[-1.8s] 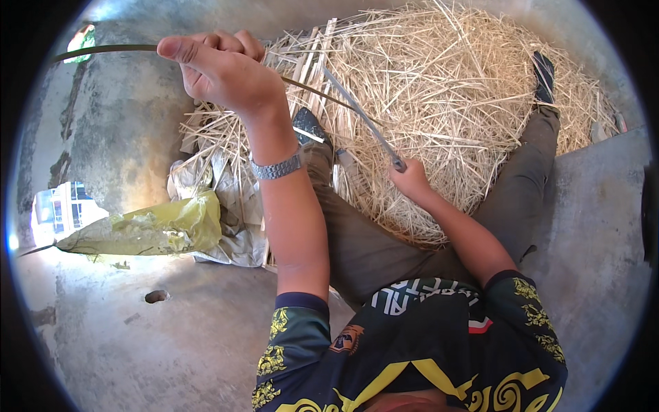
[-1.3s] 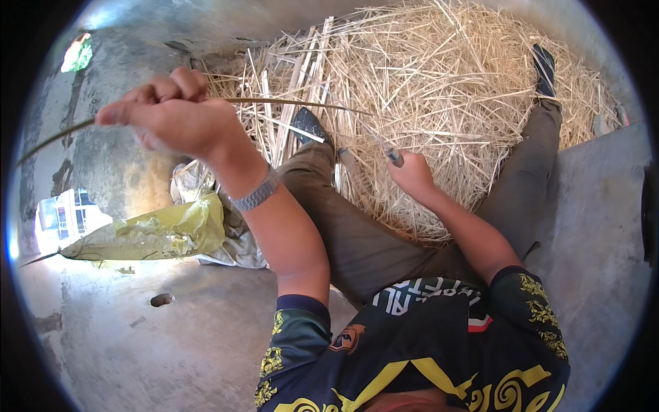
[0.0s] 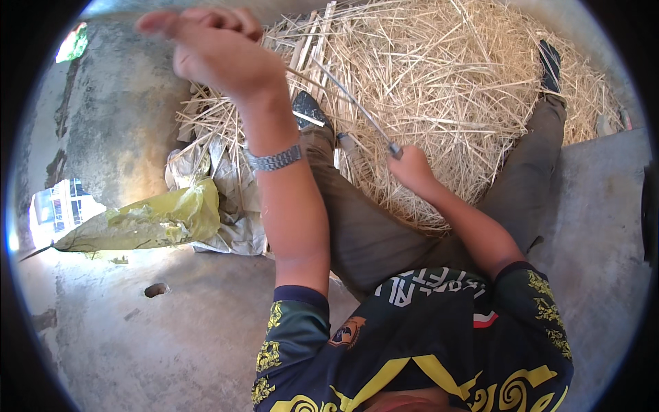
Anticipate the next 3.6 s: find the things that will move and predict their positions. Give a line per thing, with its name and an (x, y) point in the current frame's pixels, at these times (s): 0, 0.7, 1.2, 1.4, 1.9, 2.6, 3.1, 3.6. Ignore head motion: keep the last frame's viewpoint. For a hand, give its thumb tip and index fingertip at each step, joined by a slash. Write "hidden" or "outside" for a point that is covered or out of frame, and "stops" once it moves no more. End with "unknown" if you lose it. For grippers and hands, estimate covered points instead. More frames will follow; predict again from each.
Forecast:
long machete with wooden handle: (366, 112) (372, 85) (387, 113) (368, 84) (381, 102) (353, 87) stops
long thin bamboo strip: (237, 46) (231, 40) (228, 45) (212, 58) (208, 62) (236, 35) (241, 35) (235, 38)
left hand: (135, 40)/(208, 34) (122, 60)/(197, 41) (124, 64)/(206, 43) (116, 83)/(184, 57) (115, 83)/(175, 67) (125, 62)/(200, 47) (128, 59)/(216, 45) (128, 56)/(207, 38)
right hand: (390, 159)/(396, 167) (396, 141)/(401, 153) (402, 152)/(408, 160) (385, 139)/(390, 152) (402, 146)/(405, 152) (383, 142)/(390, 153) (379, 149)/(387, 161) (380, 145)/(387, 153)

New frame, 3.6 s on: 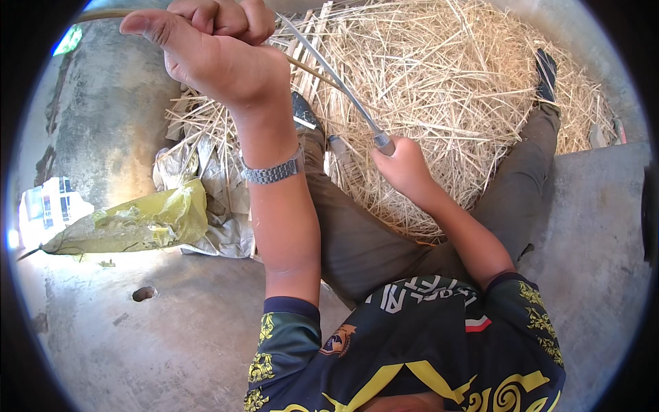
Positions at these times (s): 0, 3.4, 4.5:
long machete with wooden handle: (345, 93) (397, 143) (394, 135)
long thin bamboo strip: (232, 34) (259, 85) (210, 42)
left hand: (115, 51)/(201, 33) (123, 44)/(184, 47) (125, 40)/(194, 40)
right hand: (373, 151)/(380, 159) (410, 178)/(419, 175) (402, 166)/(407, 170)

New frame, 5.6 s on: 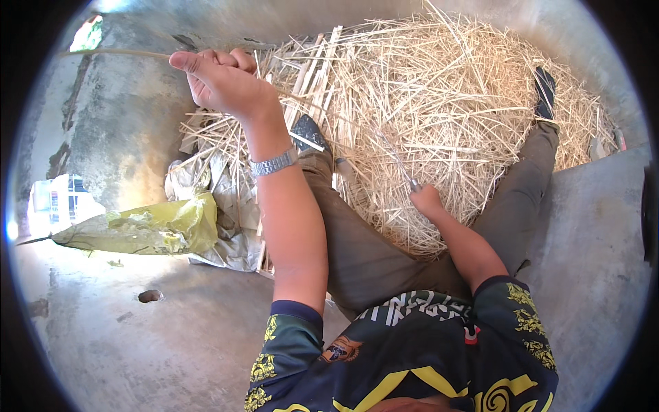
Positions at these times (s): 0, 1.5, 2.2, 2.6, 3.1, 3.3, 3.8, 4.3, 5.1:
long machete with wooden handle: (401, 165) (390, 137) (462, 120) (442, 93) (388, 121) (382, 115) (380, 110) (355, 131) (385, 116)
long thin bamboo strip: (232, 72) (223, 154) (235, 267) (185, 149) (289, 51) (295, 44) (268, 54) (257, 55) (162, 121)
left hand: (164, 69)/(213, 75) (61, 344)/(118, 280) (98, 382)/(129, 364) (65, 240)/(116, 212) (227, 40)/(285, 64) (241, 28)/(300, 59) (221, 37)/(280, 71) (196, 45)/(256, 78) (124, 111)/(179, 128)
right hand: (416, 192)/(417, 196) (392, 169)/(395, 175) (440, 145)/(440, 151) (429, 140)/(433, 145) (401, 168)/(408, 175) (400, 163)/(409, 173) (395, 168)/(403, 177) (380, 185)/(389, 194) (403, 170)/(409, 177)

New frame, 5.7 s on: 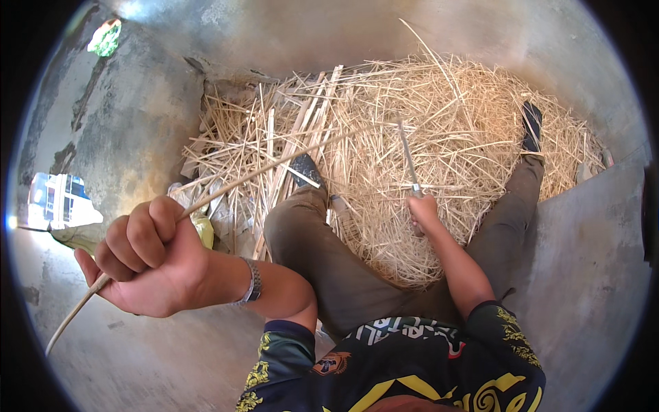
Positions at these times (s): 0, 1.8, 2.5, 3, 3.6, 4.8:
long machete with wooden handle: (409, 163) (419, 163) (409, 137) (401, 118) (440, 109) (448, 110)
long thin bamboo strip: (185, 213) (227, 241) (254, 126) (353, 78) (460, 115) (449, 144)
left hand: (77, 251)/(130, 273) (81, 328)/(124, 345) (170, 110)/(227, 104) (323, 56)/(369, 90) (503, 208)/(519, 200) (473, 281)/(463, 269)
right hand: (406, 198)/(408, 203) (410, 198)/(410, 205) (403, 182)/(407, 184) (381, 180)/(384, 162) (415, 155)/(421, 162) (442, 138)/(436, 149)

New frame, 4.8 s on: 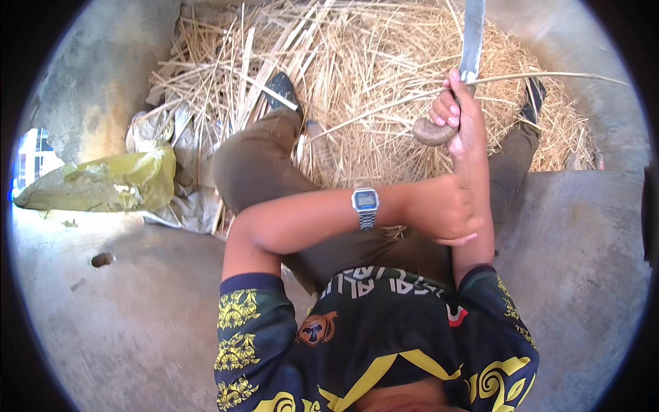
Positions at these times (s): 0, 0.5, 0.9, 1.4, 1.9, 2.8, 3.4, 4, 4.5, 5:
long machete with wooden handle: (471, 49) (480, 56) (381, 69) (406, 120) (354, 53) (353, 80) (358, 74) (367, 108) (363, 107) (349, 98)
long thin bamboo strip: (463, 83) (434, 95) (228, 66) (122, 100) outside outside outside outside outside outside
left hand: (465, 235)/(456, 221) (463, 118)/(447, 66) (60, 101)/(125, 65) unknown
right hand: (457, 75)/(447, 85) (485, 77)/(483, 86) (383, 106)/(389, 118) (422, 141)/(434, 150) (383, 125)/(397, 143) (359, 139)/(366, 153) (358, 138)/(367, 150) (365, 149)/(368, 156) (359, 146)/(362, 152) (352, 147)/(357, 159)

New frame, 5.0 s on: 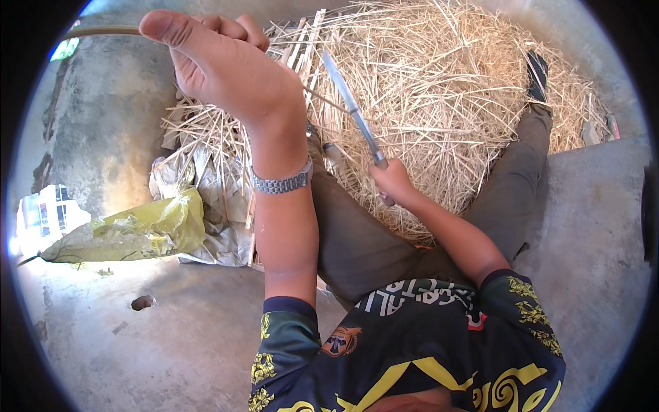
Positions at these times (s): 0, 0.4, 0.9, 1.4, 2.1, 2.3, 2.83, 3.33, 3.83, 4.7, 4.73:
long machete with wooden handle: (357, 117) (353, 109) (355, 109) (354, 112) (360, 94) (382, 136) (379, 123) (385, 105) (376, 101) (382, 117) (382, 113)
long thin bamboo strip: (242, 57) (227, 57) (221, 58) (211, 62) (228, 44) (261, 32) (277, 28) (255, 42) (256, 44) (267, 38) (267, 37)
left hand: (121, 63)/(204, 49) (123, 60)/(201, 58) (120, 60)/(196, 57) (118, 65)/(188, 60) (151, 41)/(211, 45) (189, 9)/(241, 31) (217, 3)/(262, 32) (186, 30)/(235, 47) (189, 26)/(237, 46) (213, 9)/(252, 38) (212, 9)/(251, 38)
right hand: (370, 166)/(377, 176) (370, 167)/(375, 175) (376, 165)/(382, 173) (377, 166)/(383, 175) (375, 152)/(381, 161) (392, 168)/(397, 176) (391, 164)/(396, 171) (391, 158)/(395, 166) (385, 155)/(389, 164) (394, 160)/(398, 165) (394, 156)/(399, 162)

